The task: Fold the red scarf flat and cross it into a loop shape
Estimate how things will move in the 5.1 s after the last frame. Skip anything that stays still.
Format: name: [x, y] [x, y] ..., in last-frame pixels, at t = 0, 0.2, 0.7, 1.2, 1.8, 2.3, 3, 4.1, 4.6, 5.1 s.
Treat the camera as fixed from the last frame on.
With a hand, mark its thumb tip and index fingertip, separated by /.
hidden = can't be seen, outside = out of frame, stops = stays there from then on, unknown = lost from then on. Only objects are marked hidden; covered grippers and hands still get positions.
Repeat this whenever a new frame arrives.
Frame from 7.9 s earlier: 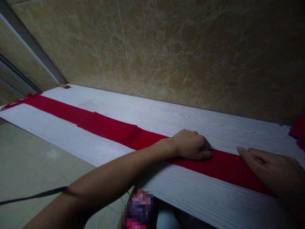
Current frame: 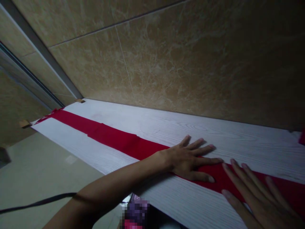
long red fringed scarf: [141, 148] [141, 149] [143, 148] [147, 148] [147, 148] [145, 148] stops
left hand: [215, 183]/[222, 161] [217, 185]/[225, 160] [223, 203]/[226, 166] [251, 203]/[241, 162] [247, 203]/[239, 162] [242, 181]/[230, 172] [231, 181]/[221, 174] [231, 182]/[216, 177] [231, 182]/[214, 177] [229, 181]/[218, 178]
right hand: [238, 205]/[218, 181] [231, 191]/[221, 166] [229, 179]/[232, 160] [248, 174]/[245, 157] [250, 171]/[242, 154] [237, 154]/[248, 166] unknown

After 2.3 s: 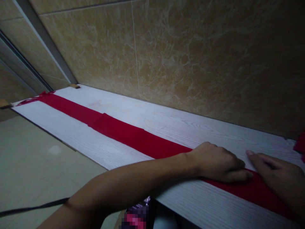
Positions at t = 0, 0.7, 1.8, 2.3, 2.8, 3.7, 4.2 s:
left hand: [255, 182]/[238, 172] [240, 181]/[226, 173] [240, 182]/[222, 176] [240, 182]/[220, 176] [238, 181]/[224, 177] [231, 167]/[225, 161] [238, 166]/[224, 160]

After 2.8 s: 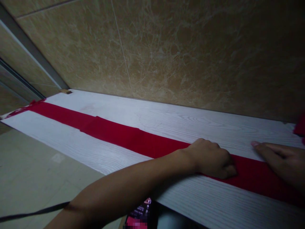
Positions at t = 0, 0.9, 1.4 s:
left hand: [238, 172]/[224, 169] [231, 157]/[224, 152] [237, 157]/[223, 152]

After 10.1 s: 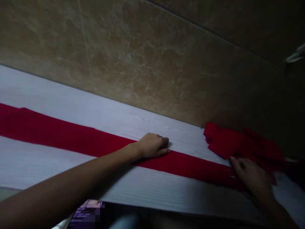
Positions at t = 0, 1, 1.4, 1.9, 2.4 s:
long red fringed scarf: [93, 142] [104, 145] [114, 149] [124, 152] [137, 154]
left hand: [170, 151]/[165, 148] [189, 174]/[192, 155] [193, 177]/[191, 155] [204, 180]/[206, 160] [230, 193]/[226, 188]
right hand: [237, 157]/[241, 168] [218, 168]/[211, 154] [194, 164]/[191, 150] [230, 188]/[221, 172] [244, 191]/[236, 191]

